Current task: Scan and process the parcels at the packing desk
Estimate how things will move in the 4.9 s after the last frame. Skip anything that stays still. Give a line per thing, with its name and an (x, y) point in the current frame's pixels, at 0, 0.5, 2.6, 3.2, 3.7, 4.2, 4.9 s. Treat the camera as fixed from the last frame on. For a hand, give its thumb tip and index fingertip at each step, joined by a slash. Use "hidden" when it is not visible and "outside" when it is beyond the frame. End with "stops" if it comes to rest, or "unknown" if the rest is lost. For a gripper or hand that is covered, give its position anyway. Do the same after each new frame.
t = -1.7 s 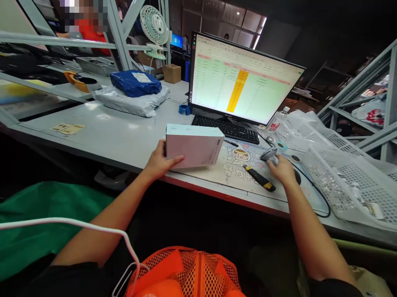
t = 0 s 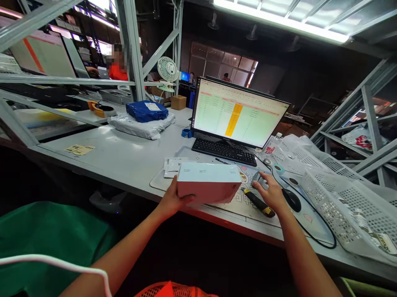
pale blue product box: (209, 182) (199, 193) (225, 194) (227, 187) (214, 171) (202, 165) (216, 166)
grey barcode scanner: (261, 181) (266, 187) stops
flat white sachet: (174, 164) (174, 164) (174, 164) (186, 163) (174, 162) stops
left hand: (196, 194)/(188, 175) (179, 197)/(188, 183) (200, 193)/(197, 174) (183, 169)/(177, 158) (201, 167)/(190, 157) (188, 154)/(184, 151) (201, 158)/(191, 151)
right hand: (253, 183)/(256, 173) (226, 205)/(227, 180) (247, 198)/(246, 187) (243, 191)/(245, 183) (222, 194)/(235, 182) (293, 187)/(293, 186) (222, 197)/(238, 178)

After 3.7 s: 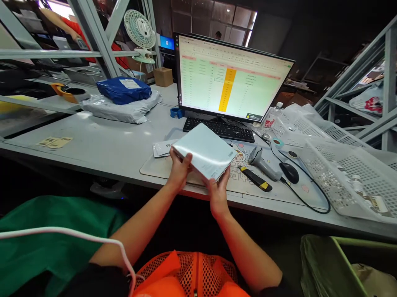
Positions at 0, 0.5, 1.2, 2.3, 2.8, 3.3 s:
pale blue product box: (204, 153) (192, 148) (204, 147) (192, 154) (176, 158) (179, 160)
left hand: (188, 150)/(177, 140) (172, 136)/(170, 134) (185, 140)/(175, 134) (186, 175)/(170, 151) (150, 155)/(144, 142) (148, 155)/(156, 145)
right hand: (213, 177)/(229, 162) (290, 162)/(291, 160) (213, 181)/(232, 158) (282, 170)/(285, 163) stops

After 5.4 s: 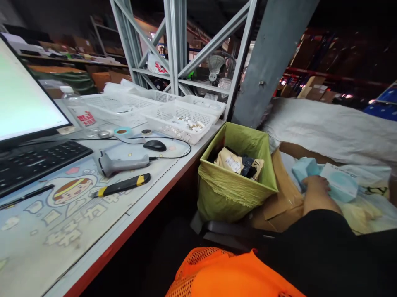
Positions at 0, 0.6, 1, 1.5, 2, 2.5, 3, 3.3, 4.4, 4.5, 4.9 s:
grey barcode scanner: (121, 163) (121, 163) (121, 163) (114, 167) (89, 174) (79, 190) (114, 168) stops
black computer mouse: (154, 145) (154, 145) (148, 149) (142, 152) (142, 152) (142, 152) (133, 148) (148, 150) stops

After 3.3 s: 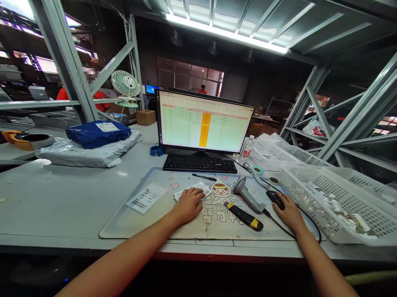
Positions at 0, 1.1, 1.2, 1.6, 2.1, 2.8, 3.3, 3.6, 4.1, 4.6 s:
flat white sachet: (191, 191) (161, 181) (153, 186) (142, 192) stops
flat white sachet: (146, 197) (160, 192) (150, 198) stops
left hand: (200, 202)/(206, 197) (163, 185)/(155, 172) (155, 186)/(146, 175) (216, 179)/(214, 170) (233, 173)/(229, 167) (232, 172)/(228, 167) stops

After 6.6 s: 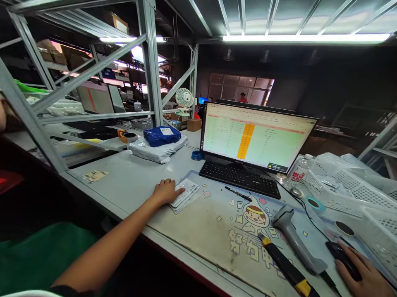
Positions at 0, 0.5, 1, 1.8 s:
flat white sachet: (184, 193) (187, 195) (195, 205) (222, 208)
flat white sachet: (189, 200) (193, 206) (198, 211) (231, 223)
left hand: (184, 186)/(176, 181) (185, 191)/(179, 189) (195, 201)/(192, 194) (224, 202)/(216, 195)
right hand: (337, 259)/(338, 242) (338, 258)/(338, 242) (337, 257)/(338, 242) (346, 252)/(343, 237)

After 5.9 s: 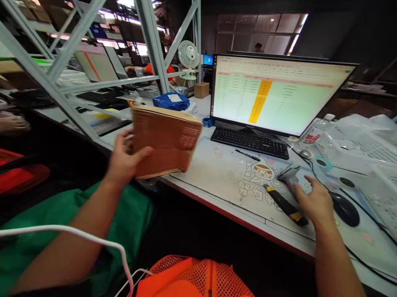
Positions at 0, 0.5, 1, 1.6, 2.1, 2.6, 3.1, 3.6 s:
grey barcode scanner: (293, 179) (293, 177) (273, 149) (275, 156) (294, 178) (278, 174) (263, 171) (263, 171)
taped brown cardboard parcel: (164, 142) (219, 177) (219, 180) (214, 175) (229, 159) (219, 155) (219, 155) (218, 163)
left hand: (167, 146)/(151, 132) (207, 191)/(219, 182) (205, 193)/(217, 188) (201, 184)/(215, 166) (219, 163)/(223, 139) (211, 157)/(208, 131) (208, 156)/(199, 125) (201, 168)/(197, 144)
right hand: (296, 181)/(304, 176) (287, 184)/(296, 180) (274, 160)/(285, 169) (273, 163)/(277, 167) (292, 163)/(299, 159) (263, 152)/(266, 148) (264, 159)/(263, 153) (283, 194)/(279, 185)

